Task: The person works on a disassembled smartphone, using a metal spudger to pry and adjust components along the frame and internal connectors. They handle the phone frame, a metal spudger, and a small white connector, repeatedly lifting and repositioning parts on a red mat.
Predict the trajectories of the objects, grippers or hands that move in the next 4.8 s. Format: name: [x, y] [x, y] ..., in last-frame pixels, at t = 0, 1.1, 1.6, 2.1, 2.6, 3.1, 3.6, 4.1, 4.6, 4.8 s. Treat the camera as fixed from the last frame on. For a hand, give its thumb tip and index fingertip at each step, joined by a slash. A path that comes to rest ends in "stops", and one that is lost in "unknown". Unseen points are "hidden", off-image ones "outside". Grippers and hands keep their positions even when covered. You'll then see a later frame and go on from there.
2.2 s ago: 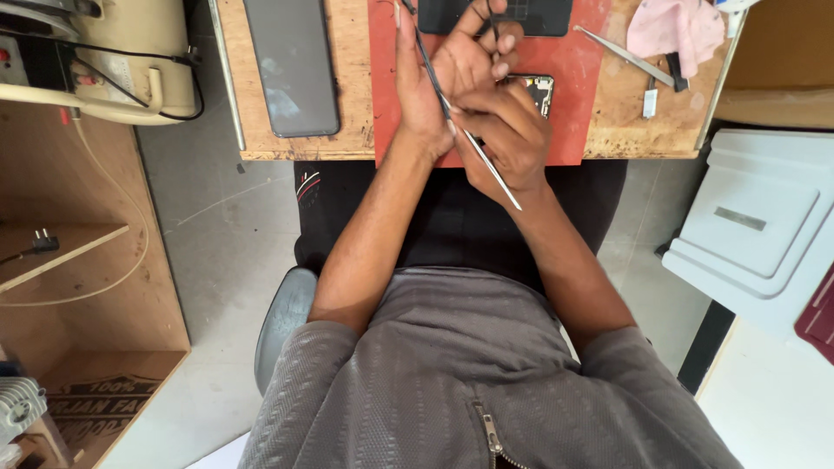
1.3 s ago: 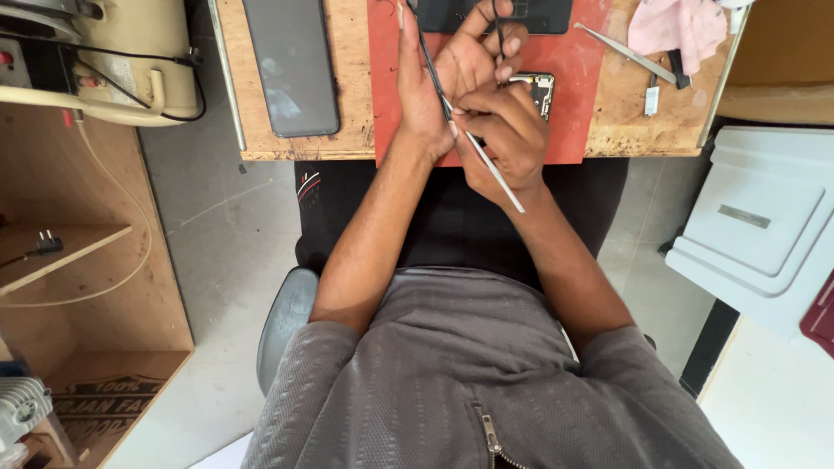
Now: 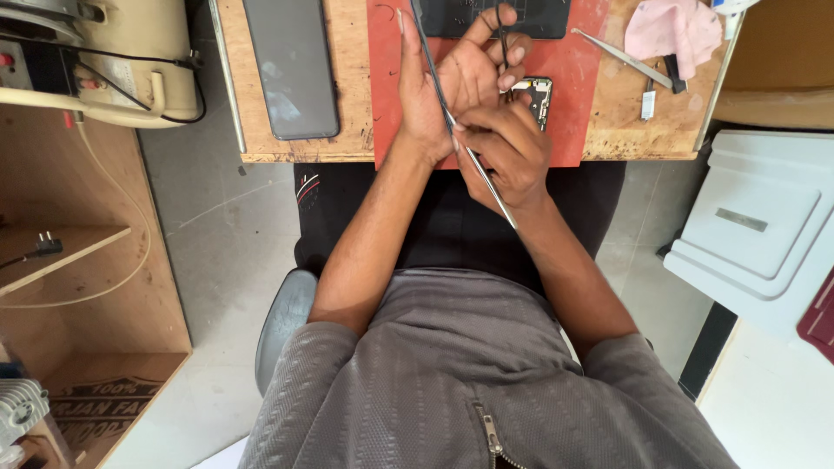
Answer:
black phone frame: [467, 68] [467, 69] [467, 69] [472, 69] [472, 72] [478, 73] [483, 73] [475, 75] stops
flat metal spudger: [482, 173] [490, 173] [489, 170] [491, 164] [498, 138] [490, 149] [487, 139] [509, 143] [561, 158] [588, 175]
left hand: [393, 18]/[513, 22] [399, 19]/[515, 27] [405, 19]/[519, 29] [408, 20]/[516, 26] [417, 28]/[513, 31] [436, 40]/[514, 36] [471, 51]/[528, 21] [461, 44]/[514, 26] stops
right hand: [455, 132]/[462, 135] [462, 135]/[467, 135] [462, 134]/[469, 132] [460, 129]/[469, 122] [469, 108]/[472, 88] [466, 123]/[476, 118] [471, 113]/[480, 97] [486, 116]/[499, 109] [528, 132]/[543, 131] [556, 149]/[568, 147]

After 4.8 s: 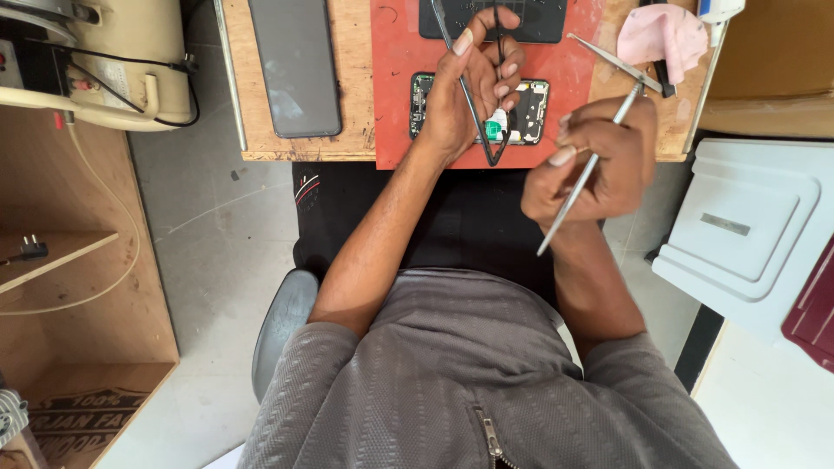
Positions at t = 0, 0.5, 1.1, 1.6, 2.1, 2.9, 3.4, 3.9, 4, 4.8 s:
flat metal spudger: [592, 162] [748, 254] [711, 88] [650, 133] [644, 243] hidden hidden [705, 158] [624, 125] [500, 144]
left hand: [465, 36]/[514, 24] [436, 23]/[508, 30] [410, 26]/[514, 17] [414, 28]/[518, 13] [421, 28]/[523, 10] [421, 26]/[525, 11] [415, 23]/[520, 7] [419, 33]/outside [434, 30]/outside [417, 30]/outside
right hand: [560, 136]/[571, 136] [721, 222]/[719, 214] [695, 69]/[707, 47] [650, 85]/[620, 61] [635, 248]/[527, 239] outside outside [772, 155]/[613, 99] [676, 86]/[556, 64] [468, 113]/[480, 111]

